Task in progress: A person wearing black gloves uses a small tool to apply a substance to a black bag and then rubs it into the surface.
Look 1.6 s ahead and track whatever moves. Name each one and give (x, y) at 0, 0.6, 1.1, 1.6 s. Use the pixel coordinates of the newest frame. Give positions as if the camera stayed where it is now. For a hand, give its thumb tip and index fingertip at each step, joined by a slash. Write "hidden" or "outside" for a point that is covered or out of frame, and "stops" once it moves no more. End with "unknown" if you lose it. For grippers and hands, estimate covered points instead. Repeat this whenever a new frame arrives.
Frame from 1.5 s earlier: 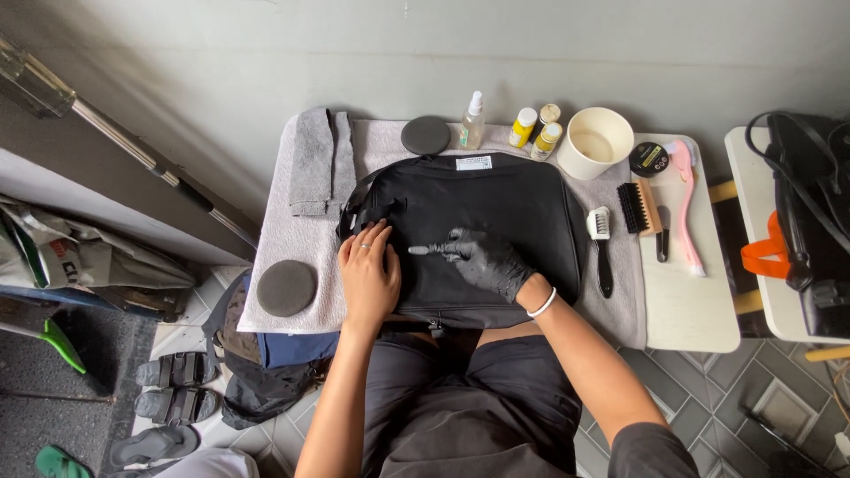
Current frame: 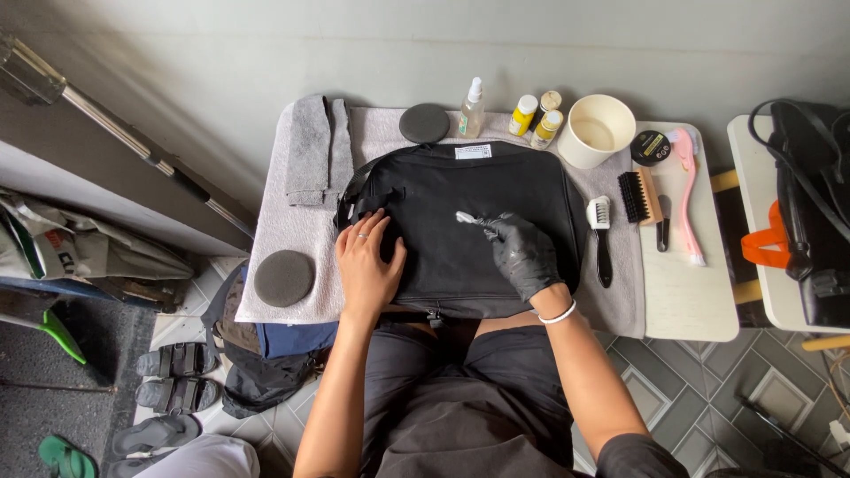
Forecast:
small toothbrush-like brush: (475, 222) (471, 259) (442, 233) (482, 261)
left hand: (400, 240)/(390, 220) (401, 241)/(391, 222) (401, 242)/(391, 222) (412, 310)/(414, 300)
right hand: (491, 238)/(483, 229) (490, 279)/(480, 263) (453, 253)/(446, 240) (466, 321)/(471, 253)

